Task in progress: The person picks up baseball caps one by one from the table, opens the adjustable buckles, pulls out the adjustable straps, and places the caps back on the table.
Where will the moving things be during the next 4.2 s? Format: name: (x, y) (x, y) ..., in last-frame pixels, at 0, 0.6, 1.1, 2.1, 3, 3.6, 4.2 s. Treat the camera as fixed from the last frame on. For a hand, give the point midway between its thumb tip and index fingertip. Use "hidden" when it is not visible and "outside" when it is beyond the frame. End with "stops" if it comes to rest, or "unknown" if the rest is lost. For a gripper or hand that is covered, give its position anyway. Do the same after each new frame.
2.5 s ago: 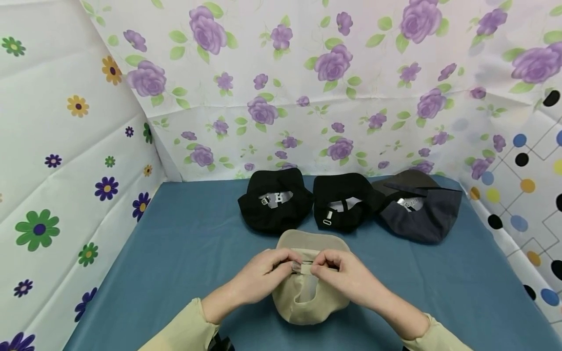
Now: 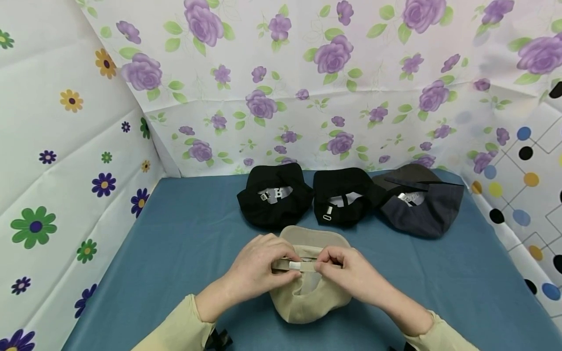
beige baseball cap: (312, 277) (313, 276) (316, 276) (317, 280) (320, 282) (290, 258) (196, 195)
left hand: (295, 265) (282, 260) (279, 261) (285, 271) (283, 268) (247, 244) (164, 195)
right hand: (312, 265) (329, 257) (336, 256) (349, 266) (352, 266) (325, 250) (293, 249)

